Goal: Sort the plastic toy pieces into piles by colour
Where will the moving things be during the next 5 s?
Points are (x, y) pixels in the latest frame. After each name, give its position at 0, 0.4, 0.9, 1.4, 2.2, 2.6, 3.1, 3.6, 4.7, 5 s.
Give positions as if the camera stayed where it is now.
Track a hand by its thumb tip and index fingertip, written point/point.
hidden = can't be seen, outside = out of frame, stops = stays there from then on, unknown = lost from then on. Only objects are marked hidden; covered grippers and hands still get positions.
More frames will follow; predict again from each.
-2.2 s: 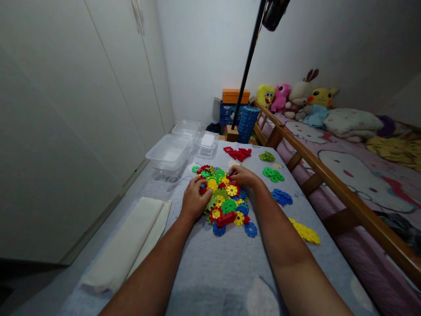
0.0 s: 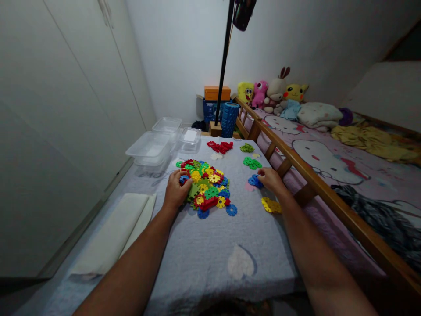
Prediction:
red square frame piece: hidden hidden hidden hidden (220, 173) (222, 171) (226, 156) (222, 149) stops
left hand: (190, 179)/(188, 175) (191, 170)/(188, 166) (195, 163)/(193, 161) (199, 170)/(198, 169) (200, 178)/(200, 174) (190, 176)/(189, 171) stops
right hand: (258, 178)/(256, 176) (224, 171)/(220, 168) (218, 173)/(215, 169) (219, 175)/(215, 174) (222, 175)/(222, 174) (225, 171)/(226, 169) (227, 155)/(232, 156) (221, 148)/(225, 147) (205, 168)/(205, 168) (207, 164)/(208, 164)

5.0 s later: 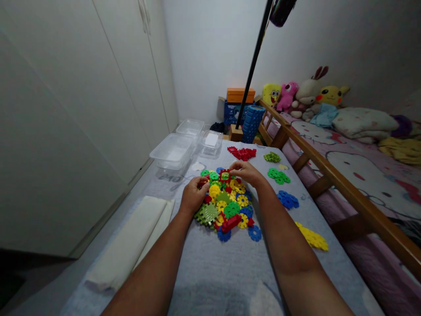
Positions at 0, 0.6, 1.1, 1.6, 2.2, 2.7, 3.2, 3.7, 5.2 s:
red square frame piece: (225, 176) (248, 160) (239, 153) (243, 155) (243, 155) hidden hidden hidden hidden
olive green toothed square: hidden (228, 174) (228, 174) (228, 174) (227, 175) (243, 159) (268, 157) (270, 158) (274, 158)
right hand: (229, 174)/(230, 173) (248, 157)/(251, 155) (239, 156)/(238, 152) (241, 162)/(240, 157) (231, 176)/(231, 174) (247, 161)/(248, 161) (271, 161)/(271, 159) (274, 161)/(270, 156) (247, 173)/(244, 172)

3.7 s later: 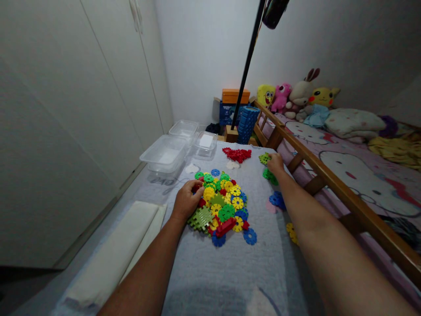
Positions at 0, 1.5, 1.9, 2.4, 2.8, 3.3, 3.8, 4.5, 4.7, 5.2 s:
green flower disc: hidden (225, 178) (225, 178) (225, 178) (226, 180) (229, 179) (274, 173) (277, 178) stops
right hand: (269, 162)/(266, 157) (242, 175)/(239, 173) (231, 181)/(225, 176) (229, 183)/(221, 174) (230, 181)/(230, 180) (231, 178)/(232, 178) (280, 174)/(277, 172) (281, 181)/(279, 179) (281, 180)/(278, 178) (231, 188)/(229, 187)

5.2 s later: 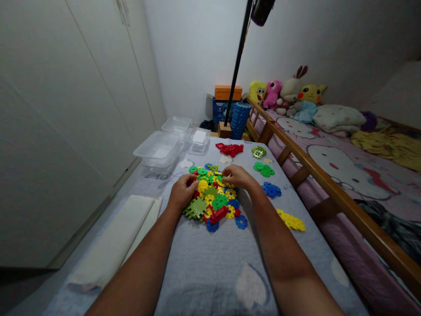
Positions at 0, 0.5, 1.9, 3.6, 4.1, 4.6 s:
small olive green piece: (214, 169) (226, 173) (260, 151) hidden hidden hidden
olive green toothed square: hidden (211, 166) (211, 166) (259, 152) stops
right hand: (224, 180)/(222, 179) (229, 174)/(226, 174) (249, 169)/(244, 166) (262, 154)/(262, 154) unknown

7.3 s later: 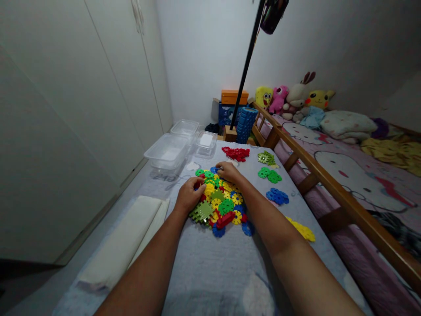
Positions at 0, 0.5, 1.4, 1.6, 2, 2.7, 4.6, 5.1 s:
blue flower disc: (214, 169) (217, 170) (287, 192) (285, 197) (281, 199) (283, 199) hidden hidden
olive green toothed piece: hidden hidden (217, 195) (217, 195) (217, 195) (217, 192) (272, 162) (272, 161)
right hand: (220, 172)/(214, 169) (220, 171)/(218, 168) (288, 191)/(288, 189) (290, 197)/(288, 196) (286, 196)/(282, 193) (219, 194)/(216, 189) (275, 160)/(276, 162) (260, 170)/(261, 167)

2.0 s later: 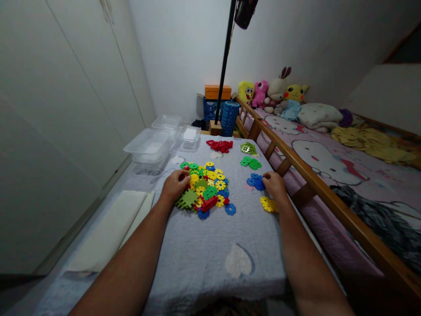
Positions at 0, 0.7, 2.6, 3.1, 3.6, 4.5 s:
olive green toothed piece: (201, 183) (201, 181) (253, 152) stops
right hand: (264, 179)/(261, 178) (203, 183)/(200, 179) (256, 149)/(256, 151) (242, 160)/(243, 157) (249, 162)/(249, 158) (248, 181)/(249, 177)

